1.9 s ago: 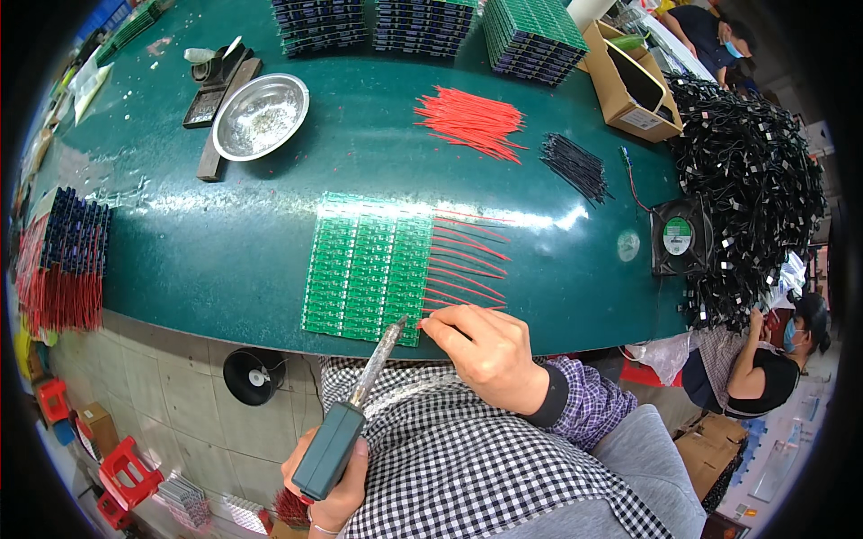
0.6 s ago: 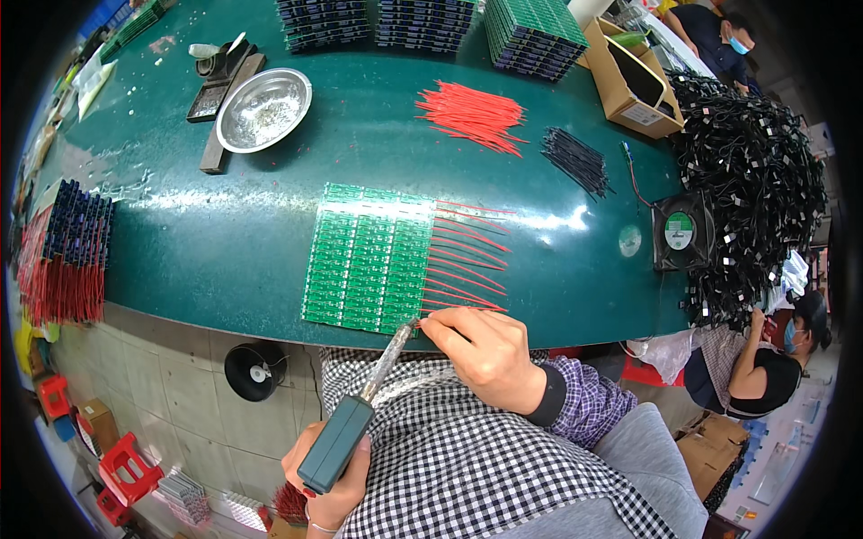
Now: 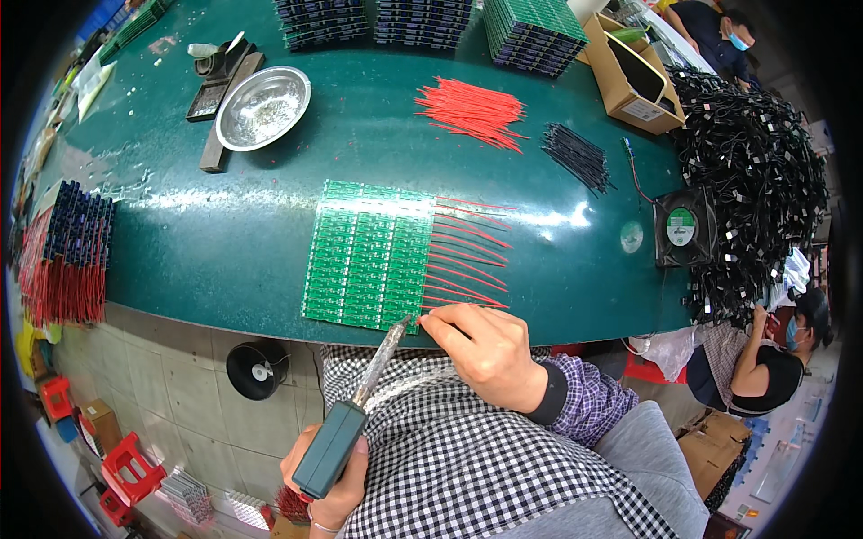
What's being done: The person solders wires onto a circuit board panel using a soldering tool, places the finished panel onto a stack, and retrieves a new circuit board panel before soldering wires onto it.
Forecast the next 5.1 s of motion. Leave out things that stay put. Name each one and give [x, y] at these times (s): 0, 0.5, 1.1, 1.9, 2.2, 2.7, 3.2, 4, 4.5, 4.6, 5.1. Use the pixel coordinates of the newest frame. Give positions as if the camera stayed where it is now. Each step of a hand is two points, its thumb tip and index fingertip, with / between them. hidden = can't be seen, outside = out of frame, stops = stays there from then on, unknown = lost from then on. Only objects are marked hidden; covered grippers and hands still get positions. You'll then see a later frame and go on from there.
grey-green soldering gun: [338, 431] [337, 432] [338, 434] [333, 440] [333, 437] [315, 412] [166, 326] [222, 274] [234, 292] [232, 297] [242, 297]
short red wire: [418, 321] [418, 321] [419, 329] [418, 331] [417, 331] [456, 339] stops
short red wire: hidden hidden hidden hidden hidden [444, 287] [445, 144] [470, 147] stops
left hand: [358, 442]/[344, 432] [357, 443]/[342, 431] [358, 445]/[345, 434] [355, 447]/[341, 441] [356, 446]/[343, 439] [346, 422]/[323, 416] [210, 314]/[176, 302] [256, 288]/[218, 289] [273, 304]/[261, 306] [271, 309]/[258, 311] [277, 312]/[258, 306]
right hand: [441, 334]/[431, 321] [443, 332]/[433, 321] [439, 340]/[431, 331] [442, 342]/[431, 332] [442, 343]/[431, 333] [470, 300]/[462, 289] [461, 151]/[457, 144] [575, 148]/[574, 135] [563, 151]/[564, 142] [561, 149]/[560, 140] [576, 151]/[570, 139]

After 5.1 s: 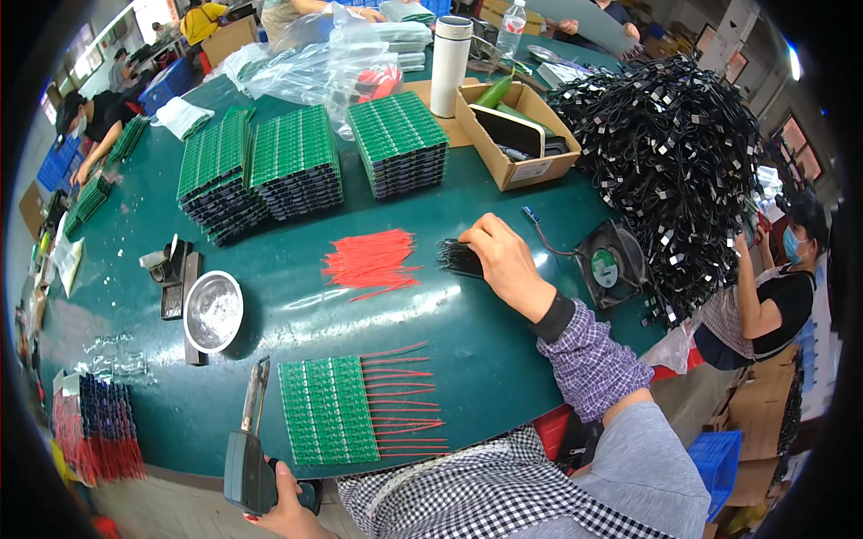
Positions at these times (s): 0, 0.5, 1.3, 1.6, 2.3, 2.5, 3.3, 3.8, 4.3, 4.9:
grey-green soldering gun: [248, 455] [261, 469] [311, 464] [329, 473] [335, 467] [330, 471] [327, 476] [331, 473] [333, 476] [326, 481]
small bunch of black wires: [457, 247] [409, 275] [369, 355] [369, 358] [369, 358] [369, 357] [368, 365] stops
left hand: [276, 461]/[262, 459] [285, 474]/[263, 467] [336, 478]/[309, 460] [343, 480]/[321, 473] [362, 475]/[329, 464] [356, 476]/[329, 466] [354, 482]/[327, 471] [354, 480]/[330, 471] [352, 482]/[335, 474] [350, 488]/[330, 478]
right hand: [476, 247]/[466, 241] [435, 313]/[435, 308] [387, 367]/[371, 356] [389, 372]/[372, 360] [389, 375]/[373, 360] [389, 374]/[373, 359] [389, 385]/[373, 367] unknown

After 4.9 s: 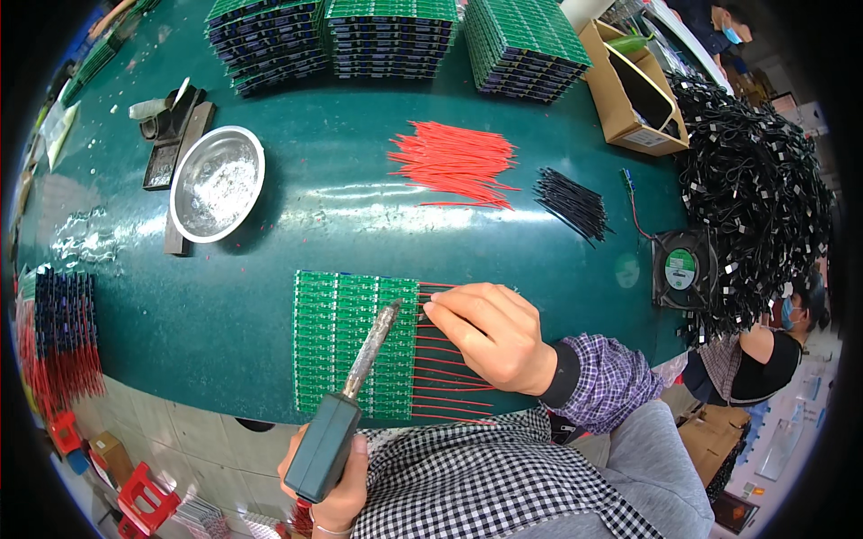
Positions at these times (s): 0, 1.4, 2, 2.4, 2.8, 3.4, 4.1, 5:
grey-green soldering gun: [329, 430] [337, 435] [345, 429] [336, 438] [335, 433] [155, 368] [340, 438] [338, 443]
small bunch of black wires: [429, 299] [447, 314] [447, 315] [446, 315] [446, 315] [427, 306] [440, 323] [444, 326]
left hand: [357, 441]/[335, 427] [361, 445]/[344, 434] [365, 441]/[347, 430] [360, 446]/[344, 436] [362, 443]/[343, 434] [192, 375]/[163, 352] [362, 449]/[345, 438] [360, 453]/[346, 443]
right hand: [446, 325]/[437, 305] [442, 328]/[430, 308] [442, 329]/[430, 308] [444, 331]/[434, 310] [444, 330]/[435, 308] [443, 330]/[432, 308] [443, 342]/[432, 322] [441, 340]/[430, 319]

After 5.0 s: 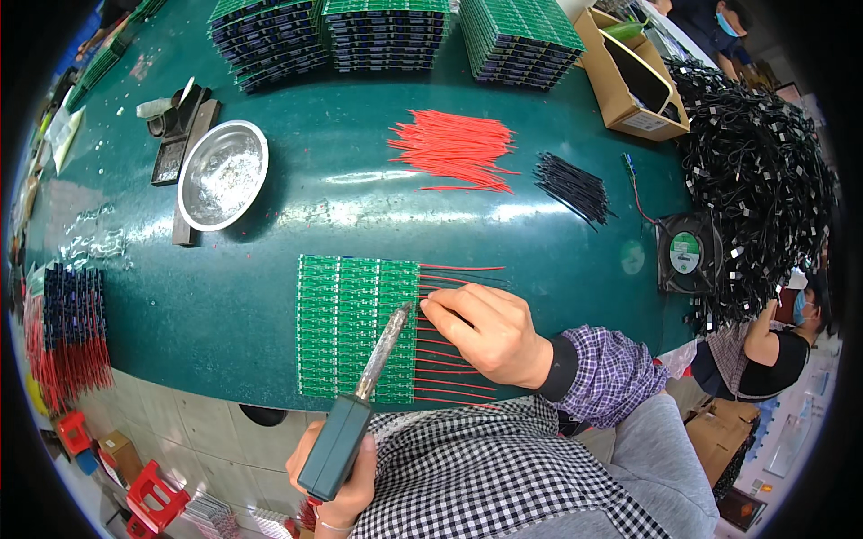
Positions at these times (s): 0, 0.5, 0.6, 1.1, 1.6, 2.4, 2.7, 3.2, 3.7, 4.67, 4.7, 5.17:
grey-green soldering gun: [343, 430] [337, 432] [338, 433] [349, 433] [339, 438] [342, 441] [345, 440] [348, 441] [341, 445] [351, 445] [351, 445] [345, 449]
small bunch of black wires: [446, 310] [450, 315] [451, 321] [450, 321] [450, 325] [450, 332] [450, 331] [450, 330] [450, 330] [450, 339] stops
left hand: [364, 440]/[350, 430] [364, 443]/[344, 430] [364, 443]/[344, 431] [369, 445]/[353, 434] [365, 447]/[350, 438] [367, 451]/[347, 439] [369, 451]/[351, 441] [371, 452]/[355, 443] [369, 454]/[349, 444] [372, 456]/[358, 448] stops

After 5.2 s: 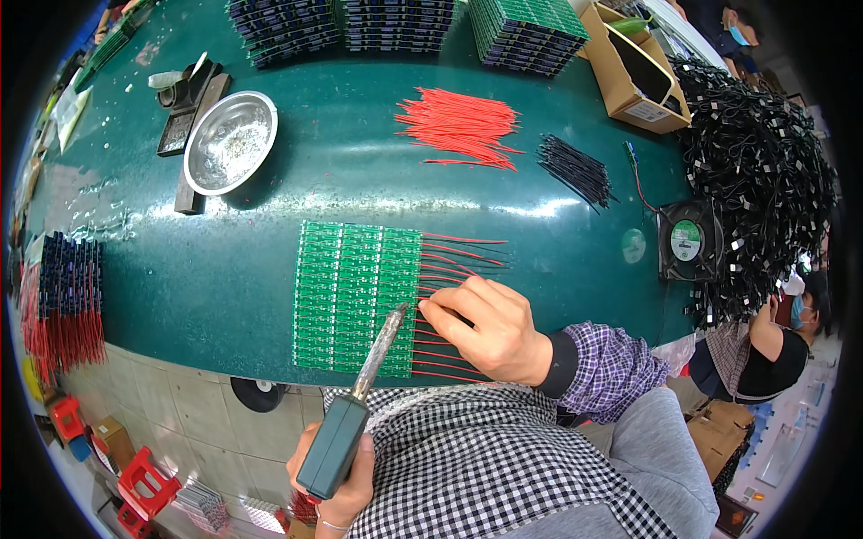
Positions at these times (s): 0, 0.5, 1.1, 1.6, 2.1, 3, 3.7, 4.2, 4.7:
grey-green soldering gun: [338, 429] [346, 425] [339, 429] [340, 433] [347, 434] [184, 251] [234, 372] [243, 392] [256, 403]
small bunch of black wires: hidden hidden hidden hidden hidden hidden [568, 163] [558, 154] [552, 182]
left hand: [363, 440]/[347, 430] [367, 437]/[353, 427] [364, 439]/[348, 430] [364, 442]/[347, 432] [368, 445]/[354, 436] [203, 285]/[187, 284] [274, 377]/[243, 364] [273, 397]/[250, 380] [288, 411]/[258, 393]

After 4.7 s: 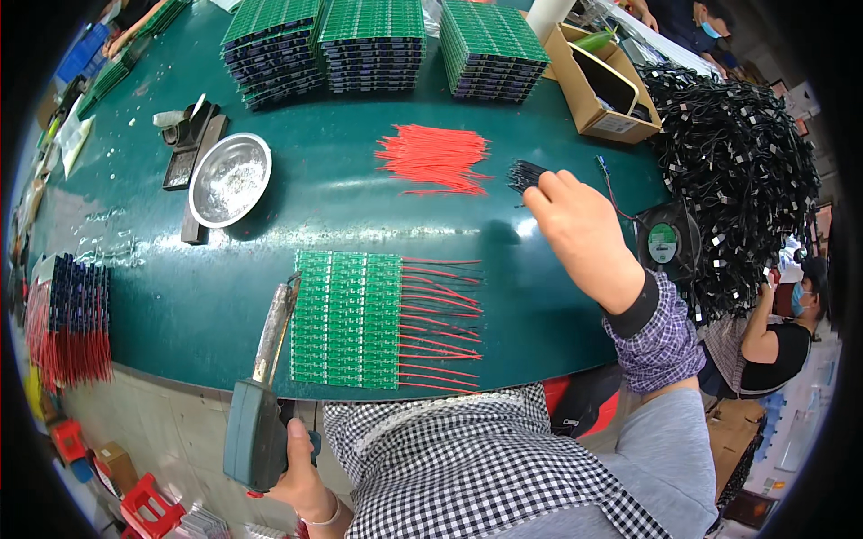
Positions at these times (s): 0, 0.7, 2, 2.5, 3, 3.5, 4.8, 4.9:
grey-green soldering gun: [258, 415] [278, 428] [343, 449] [338, 458] [336, 460] [343, 457] [340, 468] [341, 467]
small bunch of black wires: [523, 202] [414, 322] hidden [430, 343] [426, 350] [431, 354] [434, 363] [435, 363]
left hand: [287, 423]/[259, 406] [314, 448]/[281, 415] [364, 459]/[350, 451] [359, 464]/[346, 455] [359, 468]/[342, 457] [363, 466]/[351, 458] [362, 477]/[346, 466] [363, 476]/[347, 466]
right hand: [547, 216]/[539, 205] [448, 328]/[433, 312] unknown

